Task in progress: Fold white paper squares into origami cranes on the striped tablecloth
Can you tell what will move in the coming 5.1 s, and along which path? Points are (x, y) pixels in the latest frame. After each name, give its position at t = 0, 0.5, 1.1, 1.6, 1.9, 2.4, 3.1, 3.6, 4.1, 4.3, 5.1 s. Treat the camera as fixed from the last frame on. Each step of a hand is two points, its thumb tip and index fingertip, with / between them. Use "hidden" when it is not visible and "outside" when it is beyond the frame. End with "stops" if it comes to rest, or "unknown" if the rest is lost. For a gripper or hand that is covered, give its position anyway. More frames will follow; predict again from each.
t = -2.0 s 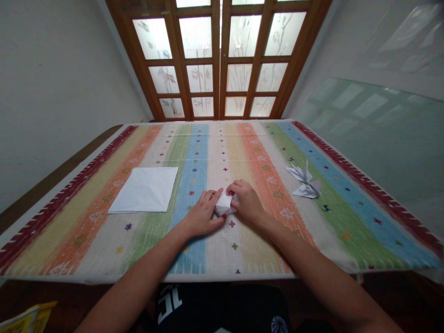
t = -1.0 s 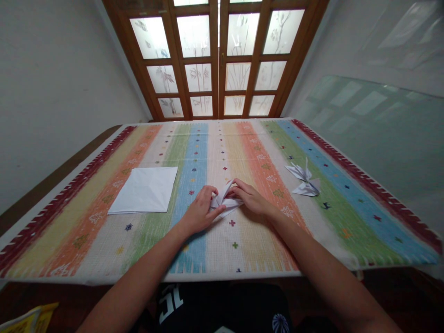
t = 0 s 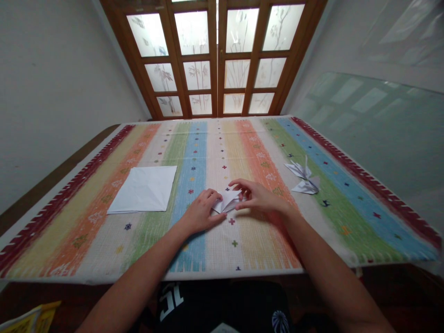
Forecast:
partly folded white origami paper: (228, 201) (224, 198) (223, 197) (223, 198) (227, 199) (225, 199) (226, 208) (224, 206) (223, 206) (222, 207) (216, 198)
left hand: (224, 213)/(223, 204) (221, 211)/(217, 208) (217, 209)/(218, 206) (215, 211)/(217, 206) (222, 206)/(221, 207) (218, 206)/(222, 202) (213, 209)/(223, 207) (215, 203)/(217, 202) (214, 202)/(216, 204) (214, 203)/(217, 205) (217, 195)/(219, 193)
right hand: (234, 208)/(228, 190) (229, 204)/(222, 190) (229, 204)/(221, 189) (230, 203)/(219, 190) (233, 189)/(225, 191) (234, 199)/(229, 197) (233, 206)/(227, 206) (229, 202)/(229, 203) (226, 200)/(226, 195) (225, 204)/(223, 191) (228, 196)/(223, 190)

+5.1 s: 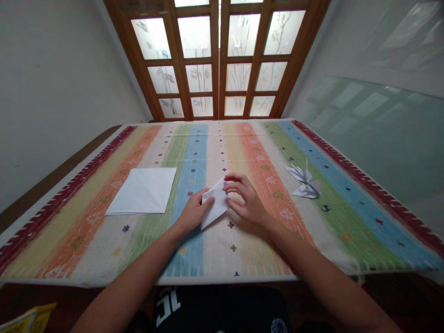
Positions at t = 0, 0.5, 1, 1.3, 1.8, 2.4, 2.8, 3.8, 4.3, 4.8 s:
partly folded white origami paper: (216, 201) (214, 198) (215, 196) (217, 199) (217, 199) (218, 200) (220, 199) (218, 202) (218, 205) (220, 209)
left hand: (217, 197)/(218, 195) (210, 195)/(213, 190) (209, 195)/(215, 190) (211, 192)/(215, 191) (214, 194)/(209, 187) (213, 197)/(213, 193) (212, 204)/(216, 198) (217, 208)/(214, 212) (214, 208)/(216, 210) (213, 209)/(217, 208)
right hand: (227, 199)/(223, 192) (220, 207)/(220, 201) (226, 193)/(223, 195) (226, 194)/(225, 196) (224, 197)/(228, 189) (226, 197)/(223, 197) (228, 205)/(220, 203) (223, 203)/(220, 203) (223, 205)/(219, 203) (223, 199)/(218, 198)

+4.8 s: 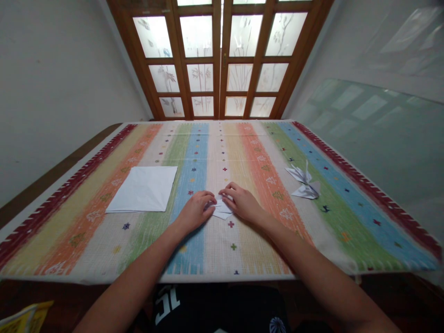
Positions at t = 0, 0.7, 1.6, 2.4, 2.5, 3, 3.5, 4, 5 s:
left hand: (213, 208)/(217, 207) (212, 207)/(217, 209) (216, 211)/(220, 212) (217, 215)/(214, 214) (218, 214)/(214, 214) (215, 205)/(214, 197) (210, 205)/(213, 209) stops
right hand: (223, 198)/(218, 197) (222, 209)/(222, 206) (223, 214)/(223, 211) (226, 216)/(228, 213) (227, 216)/(230, 211) (224, 210)/(218, 197) (227, 209)/(226, 203) (226, 206)/(227, 210) (226, 209)/(221, 206)

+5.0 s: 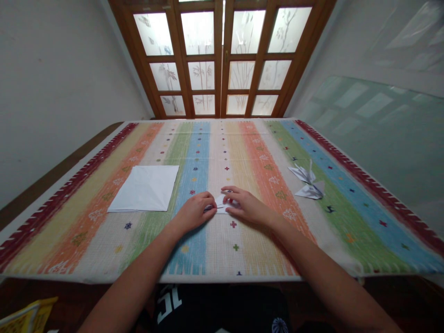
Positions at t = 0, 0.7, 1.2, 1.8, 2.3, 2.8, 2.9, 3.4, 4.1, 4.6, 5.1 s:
partly folded white origami paper: (221, 204) (220, 205) (220, 207) (222, 207) (225, 207) (228, 192) (224, 185) (227, 189) (221, 194) stops
left hand: (214, 209)/(216, 211) (212, 209)/(214, 208) (209, 210)/(215, 212) (212, 211)/(218, 213) (223, 212)/(223, 213) (220, 201)/(214, 199) (217, 196)/(211, 194) (223, 200)/(224, 197) (220, 200)/(223, 203) (217, 196)/(219, 205) (221, 195)/(217, 197)
right hand: (228, 208)/(223, 206) (228, 209)/(220, 203) (228, 209)/(226, 209) (229, 211)/(226, 209) (230, 212)/(229, 211) (244, 181)/(243, 175) (244, 183)/(241, 182) (226, 198)/(225, 196) (222, 198)/(223, 197) stops

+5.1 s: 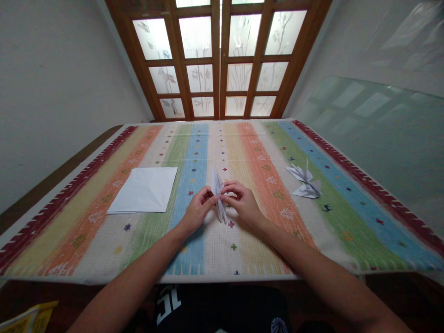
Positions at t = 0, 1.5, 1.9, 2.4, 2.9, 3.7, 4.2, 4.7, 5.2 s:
left hand: (219, 195)/(215, 198) (219, 200)/(214, 197) (219, 198)/(214, 194) (217, 196)/(215, 194) (218, 197)/(217, 195) (214, 193)/(215, 190) (216, 193)/(215, 191) (218, 196)/(209, 190) (219, 196)/(221, 196)

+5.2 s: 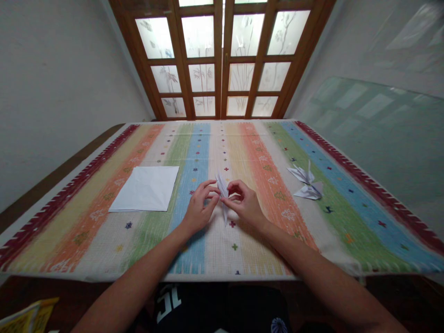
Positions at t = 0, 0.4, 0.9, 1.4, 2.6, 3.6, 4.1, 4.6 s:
left hand: (220, 196)/(222, 195) (216, 191)/(216, 190) (215, 193)/(216, 191) (222, 197)/(212, 189) (223, 198)/(216, 195) (223, 200)/(207, 186) (220, 198)/(213, 192) (223, 200)/(215, 202)
right hand: (219, 199)/(226, 193) (228, 201)/(216, 196) (222, 198)/(220, 199) (220, 198)/(224, 184) (219, 199)/(223, 198) (219, 199)/(224, 190) (223, 194)/(229, 190) (223, 195)/(221, 194)

